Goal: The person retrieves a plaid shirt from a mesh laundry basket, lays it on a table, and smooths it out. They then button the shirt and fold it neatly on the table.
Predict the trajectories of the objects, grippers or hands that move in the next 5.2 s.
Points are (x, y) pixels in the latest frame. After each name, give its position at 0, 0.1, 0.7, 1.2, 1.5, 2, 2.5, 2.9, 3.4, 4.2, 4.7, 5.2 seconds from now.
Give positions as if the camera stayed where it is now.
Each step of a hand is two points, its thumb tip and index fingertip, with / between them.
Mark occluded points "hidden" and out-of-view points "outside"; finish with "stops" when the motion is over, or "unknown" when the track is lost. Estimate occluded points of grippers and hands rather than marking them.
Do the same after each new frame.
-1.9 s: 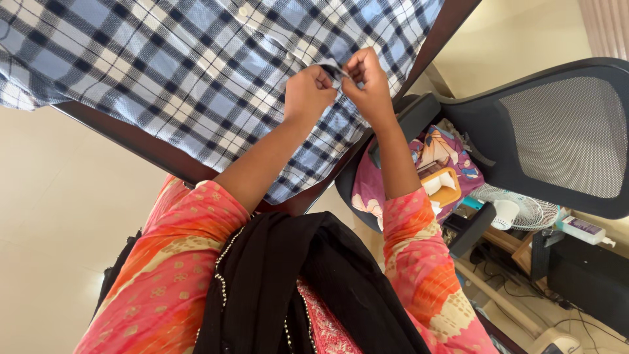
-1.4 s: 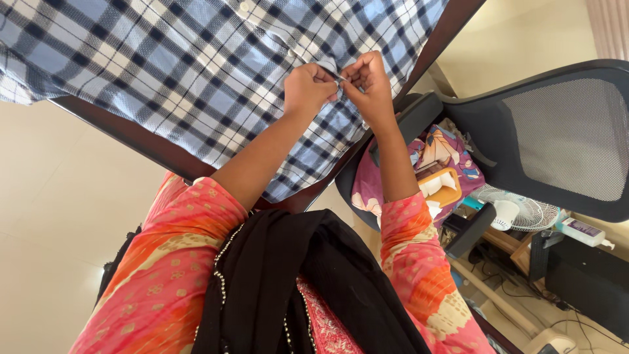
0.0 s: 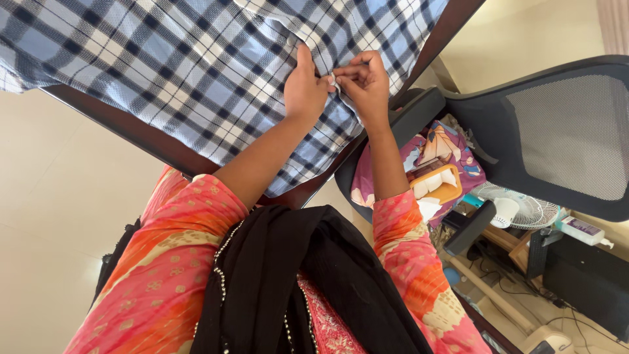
blue plaid shirt: (231, 44) (231, 44) (233, 41) (239, 44) (241, 38) (241, 30) stops
left hand: (327, 77)/(312, 61) (326, 78)/(313, 61) (327, 79)/(308, 59) (297, 100)/(298, 79) (302, 60)/(297, 51) (299, 57)/(297, 54) (303, 55)/(298, 59) (303, 56)/(301, 59) (300, 56)/(300, 58) (299, 60)/(277, 38) (296, 59)/(277, 35) (293, 62)/(296, 32)
right hand: (339, 77)/(354, 62) (338, 78)/(353, 61) (328, 80)/(346, 71) (337, 95)/(347, 82) (321, 64)/(329, 56) (305, 62)/(315, 42) (316, 49)/(318, 45) (313, 56)/(313, 51) (314, 56)/(310, 53) (308, 53)/(309, 50) (300, 60)/(307, 55) (319, 62)/(318, 55)

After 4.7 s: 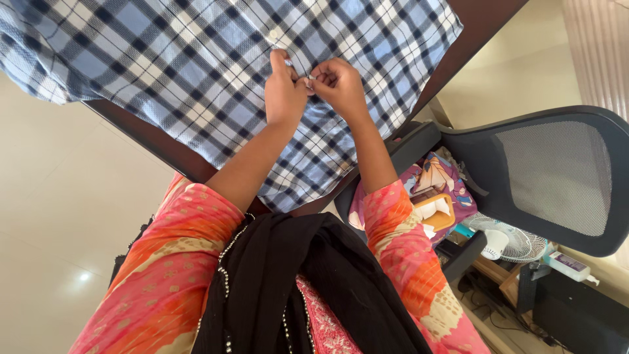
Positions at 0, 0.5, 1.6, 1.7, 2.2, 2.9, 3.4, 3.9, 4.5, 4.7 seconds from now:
blue plaid shirt: (252, 54) (253, 54) (272, 32) (272, 32) (270, 2) outside outside outside outside outside
left hand: (304, 80)/(288, 57) (301, 82)/(306, 56) (191, 86)/(184, 67) (131, 80)/(109, 60) (66, 13)/outside outside outside outside outside outside
right hand: (308, 81)/(315, 77) (326, 84)/(325, 77) (341, 143)/(367, 126) (329, 159)/(347, 144) (288, 192)/(308, 177) (341, 196)/(341, 186) (333, 173)/(339, 179) (334, 183)/(340, 179) (377, 148)/(410, 135) (382, 143)/(390, 132)

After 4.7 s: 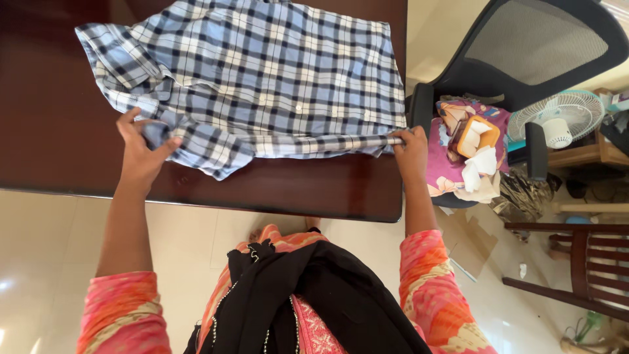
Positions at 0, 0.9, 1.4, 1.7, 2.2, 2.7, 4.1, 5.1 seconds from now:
blue plaid shirt: (255, 84) (248, 76) (249, 86) (253, 127) (253, 89) (242, 89) (253, 107) (239, 83)
left hand: (172, 137)/(141, 113) (183, 157)/(159, 121) (147, 158)/(148, 143) (76, 152)/(81, 135) outside (117, 0)/outside (119, 156)/(124, 149) (213, 146)/(202, 155)
right hand: (395, 143)/(393, 133) (354, 152)/(358, 129) (374, 153)/(372, 146) (425, 159)/(418, 150) (429, 64)/(426, 58) (384, 43)/(382, 40) (420, 150)/(423, 145) (370, 109)/(367, 95)

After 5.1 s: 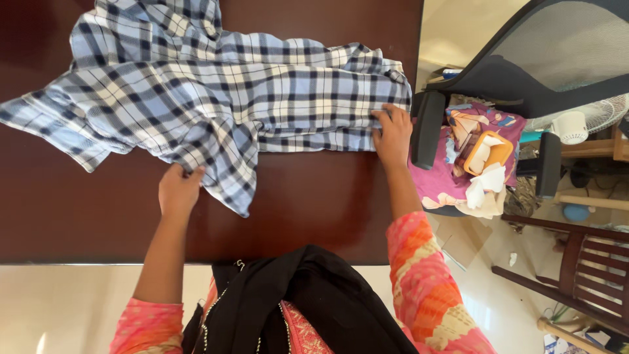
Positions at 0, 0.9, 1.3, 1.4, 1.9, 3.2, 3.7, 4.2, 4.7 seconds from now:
blue plaid shirt: (231, 98) (245, 139) (249, 137) (253, 136) (253, 132) (267, 136) (252, 150) (250, 138) (262, 130)
left hand: (202, 168)/(191, 176) (154, 239)/(141, 234) (141, 175)/(97, 153) (169, 139)/(139, 109) (194, 80)/(179, 53) (91, 157)/(76, 152) (78, 156)/(50, 140) (166, 215)/(160, 216) (192, 208)/(184, 211)
right hand: (375, 130)/(373, 116) (372, 232)/(368, 223) (399, 144)/(404, 137) (380, 122)/(389, 107) (352, 101)/(367, 82) (447, 156)/(443, 155) (410, 192)/(407, 187) (408, 190)/(409, 182) (405, 194)/(408, 190)

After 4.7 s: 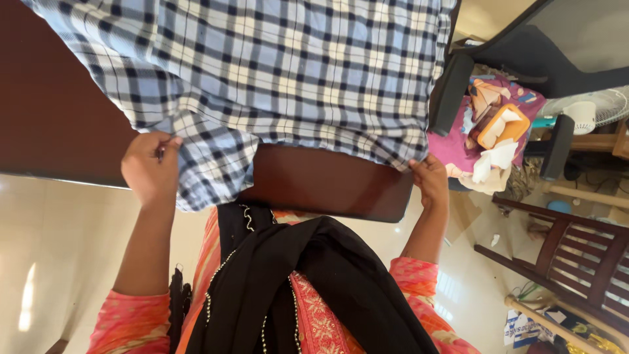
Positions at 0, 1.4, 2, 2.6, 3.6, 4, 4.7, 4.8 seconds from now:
blue plaid shirt: (265, 64) (263, 59) (264, 63) (266, 68) (253, 64) (241, 57) (251, 47) (249, 57)
left hand: (178, 141)/(169, 143) (188, 171)/(163, 170) (141, 179)/(134, 186) (189, 170)/(165, 173) (218, 213)/(213, 196) (156, 166)/(152, 161) (115, 52)/(144, 68) (106, 80)/(140, 91)
right hand: (411, 160)/(414, 156) (328, 151)/(349, 121) (332, 147)/(352, 120) (227, 159)/(209, 141) (213, 212)/(207, 185) (225, 124)/(228, 119) (249, 85)/(253, 76) (208, 154)/(208, 146)

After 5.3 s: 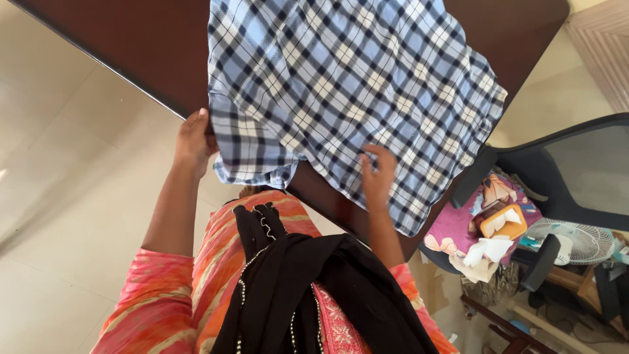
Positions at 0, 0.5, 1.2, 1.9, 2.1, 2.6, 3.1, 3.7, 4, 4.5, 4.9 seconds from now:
blue plaid shirt: (349, 88) (354, 95) (359, 94) (361, 87) (362, 86) (362, 92) (361, 95) (355, 96) (345, 97) (340, 114) (349, 104)
left hand: (208, 114)/(218, 121) (230, 120)/(234, 124) (219, 64)/(223, 65) (264, 87)/(248, 81) (257, 90)/(246, 95) (253, 98)/(245, 95) (241, 109)/(239, 102) (228, 98)/(215, 97) (243, 162)/(222, 158) (227, 163)/(228, 155) (230, 121)/(226, 117)
right hand: (360, 157)/(365, 151) (398, 177)/(412, 169) (401, 183)/(415, 179) (404, 183)/(418, 178) (404, 182)/(418, 178) (405, 183)/(419, 179) (406, 183)/(420, 180) (404, 183)/(419, 179) (416, 201)/(432, 198) (406, 209)/(423, 204) (403, 184)/(416, 177)

